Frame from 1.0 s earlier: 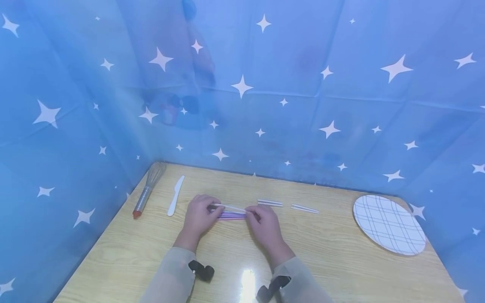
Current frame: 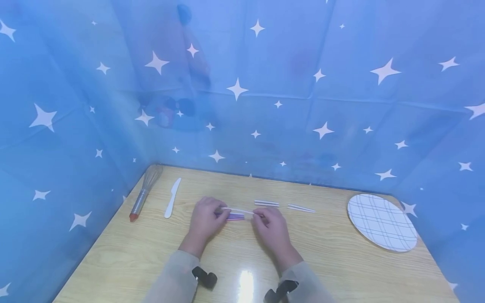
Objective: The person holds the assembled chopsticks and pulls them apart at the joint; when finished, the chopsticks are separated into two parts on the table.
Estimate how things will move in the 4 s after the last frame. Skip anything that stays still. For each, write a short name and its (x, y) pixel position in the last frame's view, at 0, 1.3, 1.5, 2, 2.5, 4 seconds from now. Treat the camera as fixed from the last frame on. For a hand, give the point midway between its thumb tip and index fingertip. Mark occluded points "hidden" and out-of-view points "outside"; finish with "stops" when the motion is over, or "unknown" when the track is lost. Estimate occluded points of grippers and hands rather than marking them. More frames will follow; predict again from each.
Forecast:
cream chopstick handle half: (228, 209) (251, 226) (251, 226) (250, 224) (249, 225) (268, 211)
cream chopstick tip half: (251, 213) (273, 228) (273, 228) (274, 225) (296, 220) (300, 212)
left hand: (234, 210) (261, 229) (261, 228) (260, 226) (261, 227) (281, 210)
right hand: (259, 215) (275, 230) (275, 230) (277, 227) (298, 219) (303, 212)

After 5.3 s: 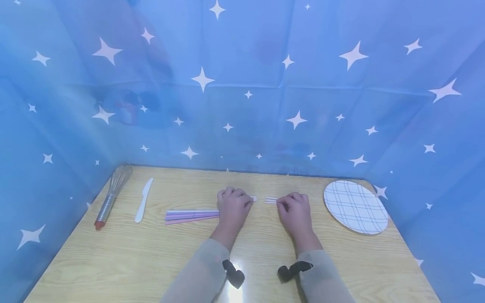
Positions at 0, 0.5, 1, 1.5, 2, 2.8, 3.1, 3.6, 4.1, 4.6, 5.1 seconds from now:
white chopstick handle half: (179, 211) (179, 211) (179, 211) (179, 211) (183, 212) (183, 215) (183, 216) (183, 215) (184, 213) (188, 213) (191, 214)
white chopstick tip half: (205, 211) (205, 211) (205, 211) (205, 211) (209, 212) (209, 216) (210, 217) (210, 218) (211, 215) (215, 213) (218, 213)
left hand: (259, 200) (255, 204) (221, 215) (196, 210) (195, 210) (194, 213) (194, 213) (194, 213) (197, 212) (201, 212) (205, 212)
right hand: (284, 203) (274, 206) (243, 213) (215, 216) (217, 212) (219, 215) (219, 217) (220, 218) (222, 215) (220, 214) (224, 213)

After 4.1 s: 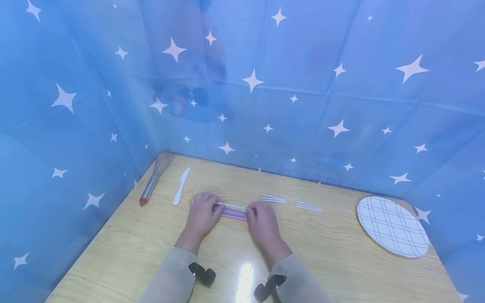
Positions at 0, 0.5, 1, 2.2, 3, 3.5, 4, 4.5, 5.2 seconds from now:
white chopstick handle half: (223, 204) (227, 205) (230, 205) (264, 209) (276, 211) (273, 208) (274, 206) (274, 203) (274, 202)
white chopstick tip half: (245, 210) (248, 208) (252, 209) (286, 214) (301, 216) (309, 211) stops
left hand: (229, 205) (234, 206) (237, 206) (271, 211) (285, 212) (283, 209) (284, 206) stops
right hand: (253, 211) (251, 210) (255, 210) (289, 216) (306, 218) (315, 214) (318, 213) stops

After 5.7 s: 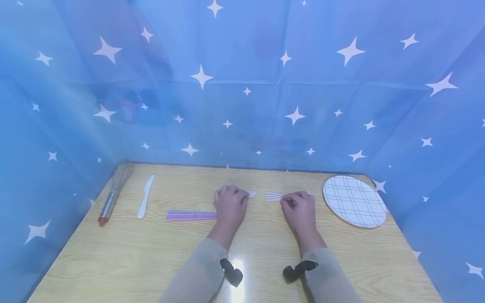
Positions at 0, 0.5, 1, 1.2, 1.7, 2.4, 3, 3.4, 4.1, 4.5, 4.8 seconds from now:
purple chopstick handle half: (180, 212) (180, 212) (180, 212) (180, 212) (180, 212) (183, 214) (185, 213) (186, 213) (197, 215) (215, 211) (231, 210)
purple chopstick tip half: (205, 213) (205, 213) (205, 213) (205, 213) (205, 213) (205, 213) (208, 213) (211, 214) (221, 216) (239, 213) (256, 213)
left hand: (254, 196) (250, 201) (218, 203) (200, 205) (183, 210) (186, 211) (189, 213) (190, 212) (202, 215) (219, 211) (234, 210)
right hand: (288, 200) (285, 203) (265, 209) (253, 211) (227, 211) (219, 213) (222, 211) (224, 212) (232, 216) (249, 213) (265, 213)

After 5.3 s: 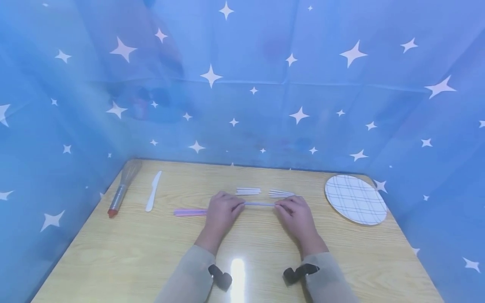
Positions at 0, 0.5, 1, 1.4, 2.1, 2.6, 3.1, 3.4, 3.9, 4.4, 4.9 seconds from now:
purple chopstick tip half: (273, 205) (275, 203) (281, 200) stops
left hand: (251, 203) (254, 200) (251, 198) (250, 196) (250, 195) (252, 195) (244, 203) (215, 208) (196, 209) stops
right hand: (282, 206) (285, 204) (291, 201) (292, 200) (288, 198) (288, 198) (278, 199) (254, 203) (220, 209) (213, 211) (214, 214)

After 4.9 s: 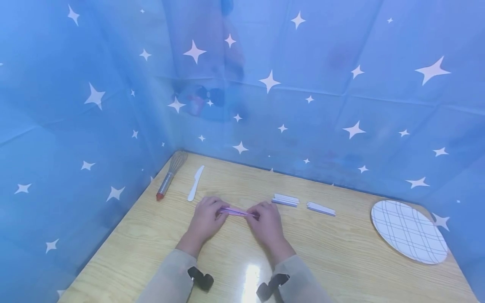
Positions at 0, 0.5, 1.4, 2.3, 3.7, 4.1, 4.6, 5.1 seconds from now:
pink chopstick handle half: (227, 209) (227, 209) (231, 210) (251, 216) (288, 214) (287, 215) (285, 214) (287, 210)
pink chopstick tip half: (248, 214) (249, 214) (253, 215) (276, 221) (316, 222) (317, 222) (325, 220) (326, 218)
left hand: (234, 210) (235, 210) (236, 211) (257, 217) (295, 215) (293, 215) (291, 213) (293, 210)
right hand: (251, 216) (251, 215) (254, 214) (276, 220) (316, 222) (315, 222) (324, 219) (324, 217)

